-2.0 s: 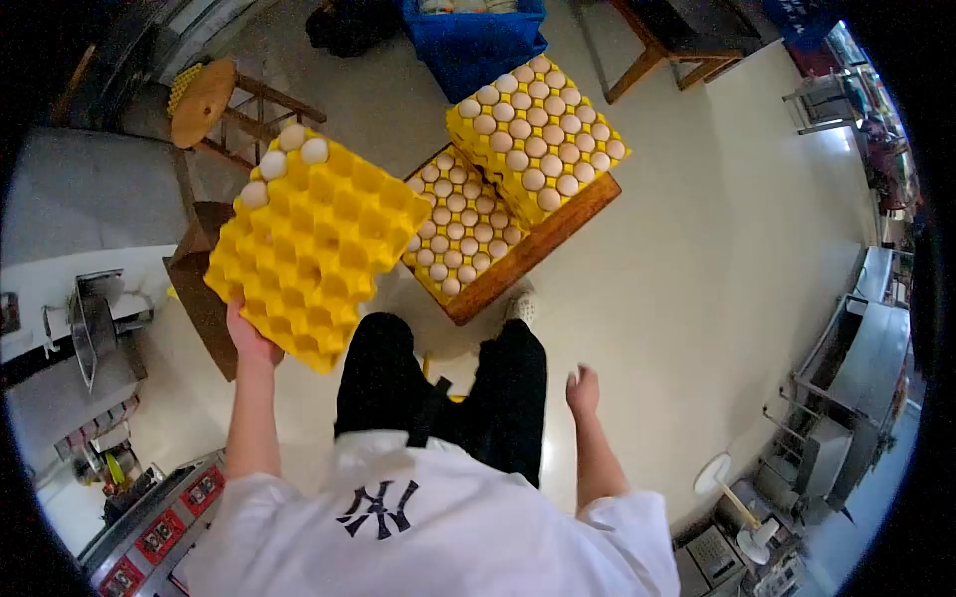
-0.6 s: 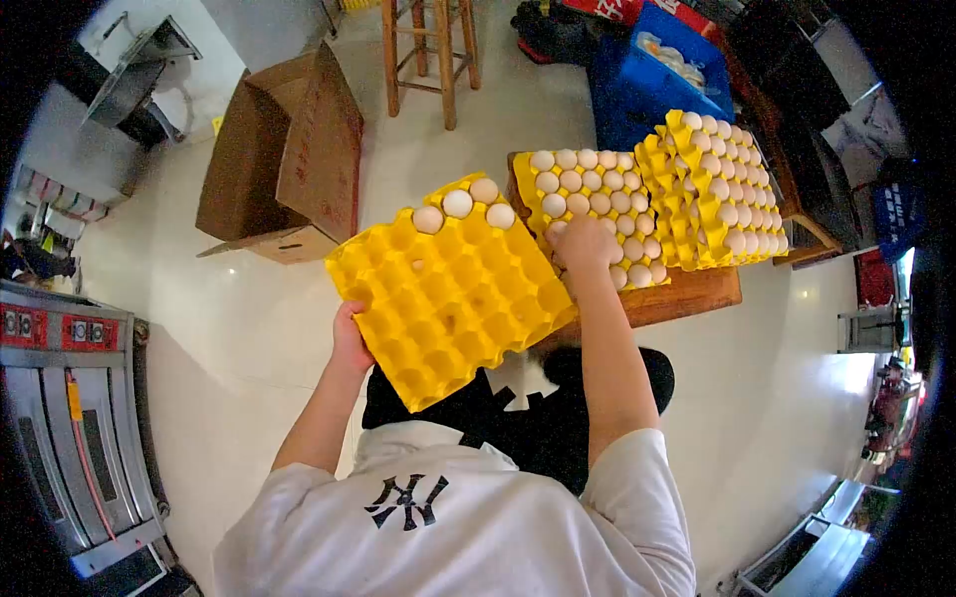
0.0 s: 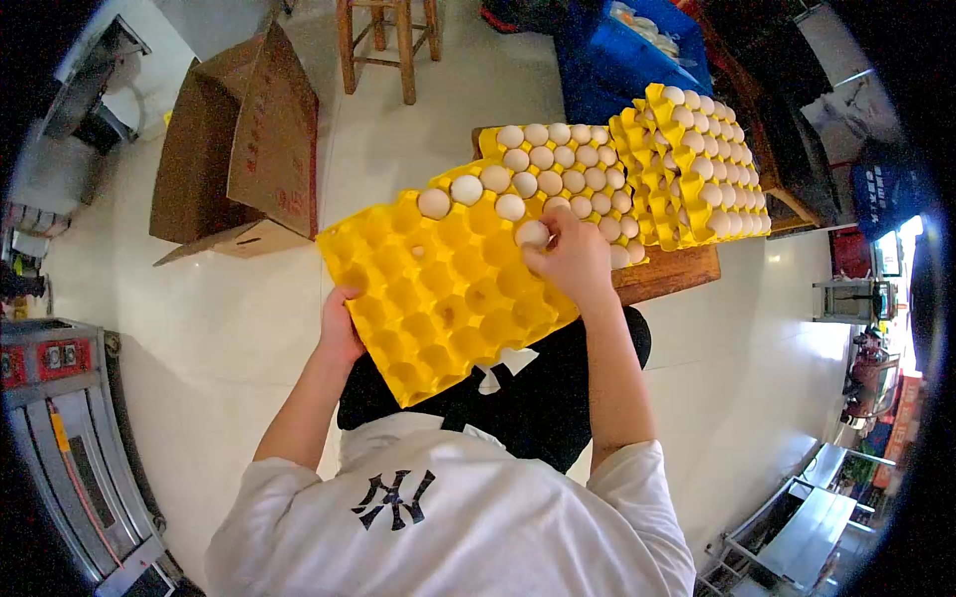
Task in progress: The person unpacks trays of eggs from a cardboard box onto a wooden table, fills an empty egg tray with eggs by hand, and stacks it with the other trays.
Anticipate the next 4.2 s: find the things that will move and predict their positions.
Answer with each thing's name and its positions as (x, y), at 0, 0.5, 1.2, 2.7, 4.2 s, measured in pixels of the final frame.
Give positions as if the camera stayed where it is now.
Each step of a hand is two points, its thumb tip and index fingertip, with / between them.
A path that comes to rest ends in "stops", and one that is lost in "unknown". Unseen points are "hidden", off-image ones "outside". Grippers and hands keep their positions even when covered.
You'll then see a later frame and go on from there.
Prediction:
yellow plastic egg tray: (445, 287) (445, 292) (425, 307) (445, 323) (454, 322)
beige egg: (435, 203) (436, 207) (433, 232) (467, 258) (471, 261)
white egg: (466, 190) (467, 196) (471, 225) (503, 258) (509, 261)
beige egg: (494, 178) (495, 187) (502, 222) (546, 250) (539, 221)
pale egg: (509, 206) (509, 213) (510, 255) (535, 294) (535, 299)
pale egg: (532, 234) (524, 241) (517, 288) (535, 328) hidden
pale egg: (581, 206) (581, 206) (581, 206) (581, 206) (529, 287)
left hand: (358, 286)/(377, 269) (358, 284)/(378, 276) (335, 294)/(355, 278) (356, 294)/(377, 284) (369, 298)/(391, 283)
right hand: (529, 247)/(551, 230) (561, 258)/(569, 255) (529, 320)/(535, 310) (550, 255)/(554, 233) (528, 303)/(547, 275)

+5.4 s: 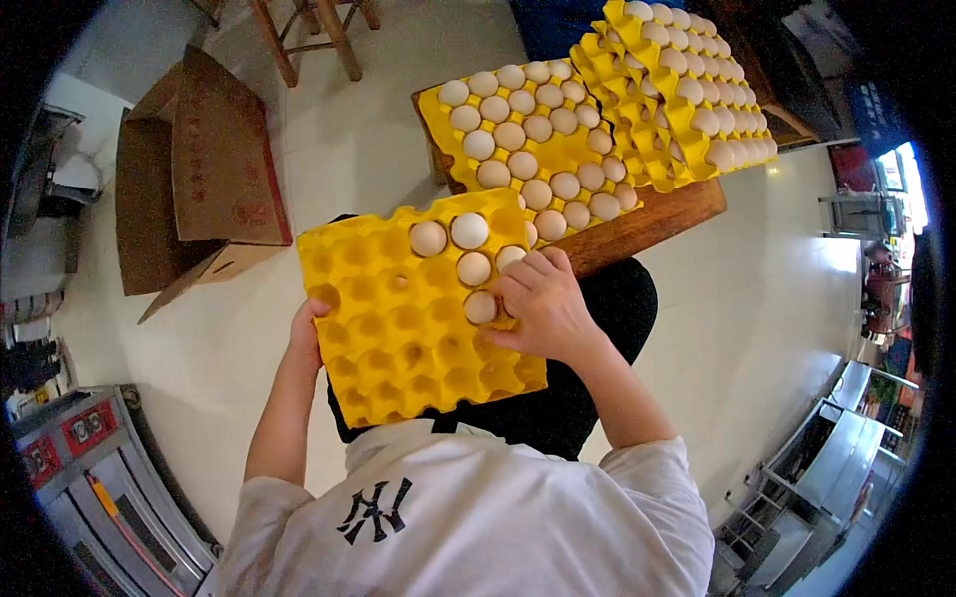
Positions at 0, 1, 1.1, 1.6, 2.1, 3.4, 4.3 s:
beige egg: (429, 237) (431, 238) (432, 238) (432, 235) (432, 239) (438, 243) (590, 154)
white egg: (469, 230) (473, 231) (473, 230) (473, 226) (472, 230) (563, 162) (563, 162)
pale egg: (474, 269) (478, 270) (478, 270) (480, 269) (484, 271) hidden (491, 278)
pale egg: (521, 101) (540, 158) (539, 201) (512, 225) (515, 228) stops
right hand: (494, 321)/(502, 293) (538, 170)/(555, 159) (539, 212)/(556, 191) (577, 231)/(582, 228) (520, 256)/(530, 231) (459, 267)/(443, 228) (641, 196)/(658, 182)

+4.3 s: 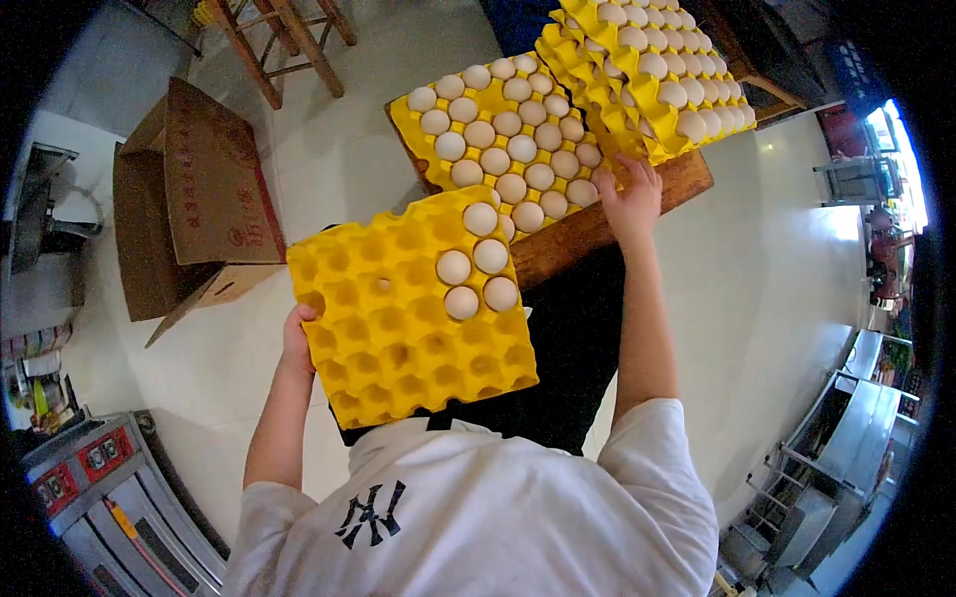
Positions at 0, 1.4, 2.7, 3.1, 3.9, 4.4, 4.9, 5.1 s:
yellow plastic egg tray: (411, 310) (411, 313) (408, 318) (362, 319) (414, 300) stops
pale egg: (490, 255) (489, 248) (483, 254) (406, 239) (467, 227) stops
pale egg: (500, 294) (500, 285) (496, 294) (429, 274) (482, 260) stops
pale egg: (454, 267) (454, 261) (445, 268) (372, 264) (432, 242) stops
pale egg: (462, 303) (464, 295) (456, 304) (392, 297) (448, 277) stops
pale egg: (480, 218) (476, 213) (469, 217) (385, 204) (452, 192) stops
pale egg: (539, 176) (542, 177) (433, 227) (352, 225) (416, 207) stops
left hand: (312, 310)/(334, 283) (315, 315)/(335, 290) (309, 325)/(326, 294) (268, 348)/(286, 310) (314, 304)/(338, 271) stops
right hand: (603, 171)/(620, 156) (550, 190)/(550, 166) (608, 198)/(611, 194) (606, 198)/(607, 192) (602, 194)/(604, 195) stops

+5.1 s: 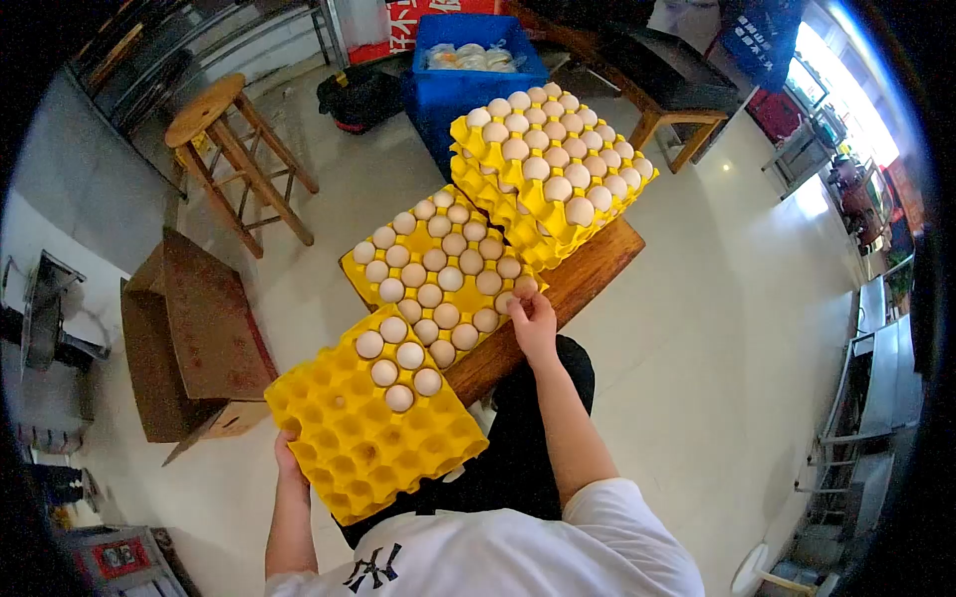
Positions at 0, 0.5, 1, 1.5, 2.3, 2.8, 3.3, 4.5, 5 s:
yellow plastic egg tray: (375, 416) (376, 416) (383, 426) (399, 429) (669, 416) (628, 439) (628, 439) (630, 429) (630, 429)
pale egg: (409, 355) (412, 353) (435, 373) (489, 386) (698, 471) (632, 477) (633, 479) hidden hidden
pale egg: (427, 382) (429, 378) (450, 401) (498, 417) (680, 482) (621, 474) (621, 477) hidden hidden
pale egg: (384, 373) (387, 370) (405, 388) (460, 388) (705, 450) (639, 464) (639, 466) hidden hidden
pale egg: (399, 397) (402, 395) (419, 416) (469, 419) (687, 458) (627, 459) (627, 462) hidden hidden
pale egg: (393, 330) (395, 328) (420, 344) (480, 352) (716, 462) (643, 481) (645, 483) hidden hidden
pale egg: (369, 345) (371, 341) (393, 356) (452, 352) (722, 444) (649, 469) (650, 470) hidden hidden
left hand: (294, 425)/(309, 402) (291, 426)/(307, 405) (297, 438)/(309, 413) (314, 412)/(341, 396) (445, 401)/(476, 399) (549, 438)/(550, 437) (591, 435)/(586, 446) (386, 465)/(410, 449) (390, 424)/(420, 411)
right hand: (512, 302)/(518, 295) (517, 298)/(525, 298) (461, 357)/(452, 361) (501, 365)/(469, 361) (703, 454)/(702, 438) (656, 478)/(654, 471) (655, 475)/(652, 470) (601, 465)/(589, 446) (636, 416)/(624, 402)

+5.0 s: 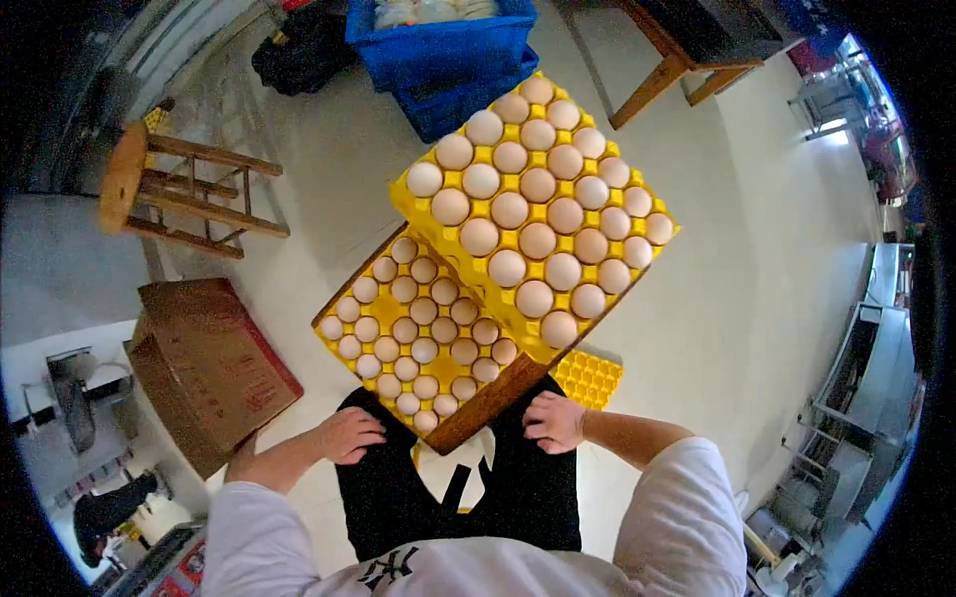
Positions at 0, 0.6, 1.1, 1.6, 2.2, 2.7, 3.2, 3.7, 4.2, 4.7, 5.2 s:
pale egg: (563, 270) (563, 270) (563, 270) (563, 270) (563, 270) (563, 270) (563, 270) (563, 270) (563, 270) (576, 272) (469, 403)
pale egg: (484, 128) (484, 128) (484, 128) (484, 128) (484, 128) (484, 128) (484, 128) (484, 128) (484, 128) (495, 132) (466, 149)
left hand: (365, 451)/(383, 440) (420, 517)/(404, 487) (327, 464)/(332, 442) (261, 450)/(262, 446) (217, 389)/(225, 370) (173, 257)/(177, 257) (188, 307)/(210, 291) (215, 259)/(229, 250) (453, 116)/(499, 130) (495, 115)/(514, 130) (451, 153)/(492, 147)
right hand: (540, 446)/(531, 435) (542, 466)/(555, 454) (466, 487)/(476, 482) (449, 499)/(455, 492) (505, 548)/(507, 544) (304, 526)/(324, 526) (309, 529)/(307, 529) (351, 514)/(364, 509) (489, 371)/(498, 386) (572, 272)/(591, 296) (472, 406)/(475, 422)

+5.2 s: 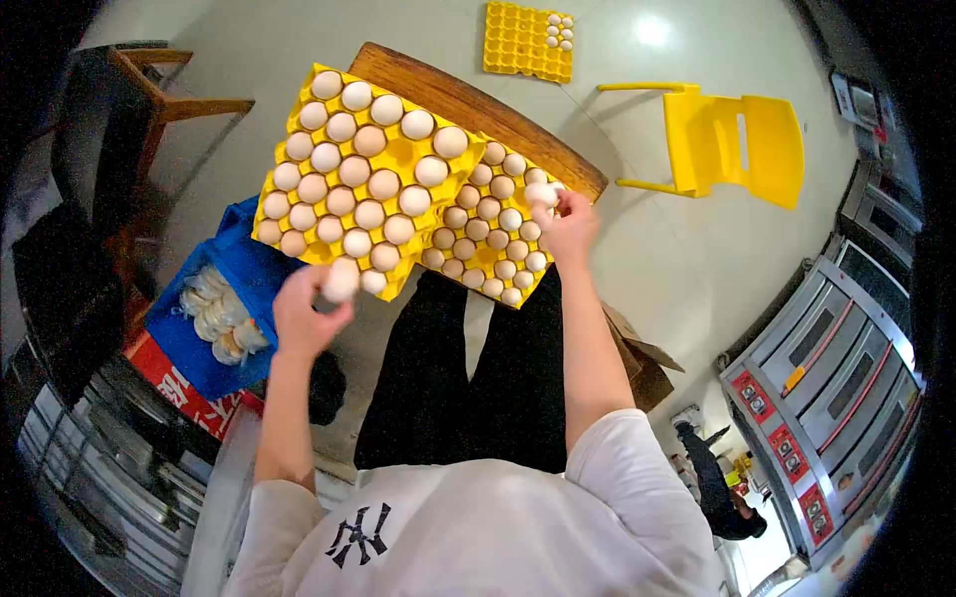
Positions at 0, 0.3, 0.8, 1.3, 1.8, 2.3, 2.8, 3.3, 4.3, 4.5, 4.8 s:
pale egg: (341, 279) (474, 289) (483, 262) stops
beige egg: hidden hidden (441, 238) (441, 238) (440, 239) (442, 245) (396, 150) stops
beige egg: hidden hidden hidden (449, 270) (449, 270) (448, 271) (449, 271) (324, 304) (289, 248) (288, 247) (279, 253)
pale egg: hidden hidden (431, 258) (431, 258) (431, 258) (431, 258) (431, 258) (431, 258) (435, 264) (460, 269) (487, 272)
left hand: (348, 297)/(333, 275) (480, 300)/(468, 283) (494, 268)/(477, 260) (470, 325)/(457, 322) (459, 295)/(444, 299) (460, 271)/(443, 278) (457, 271)/(444, 279) (337, 308)/(314, 312) (289, 263)/(283, 245) (283, 257)/(287, 240) (294, 273)/(280, 250)
right hand: (535, 203)/(552, 193) (521, 214)/(536, 198) (560, 229)/(564, 208) (562, 235)/(564, 219) (447, 251)/(439, 236) (454, 264)/(441, 243) (395, 175)/(393, 139) (452, 272)/(440, 263) (445, 272)/(430, 254) (461, 281)/(455, 258) (480, 282)/(484, 265)

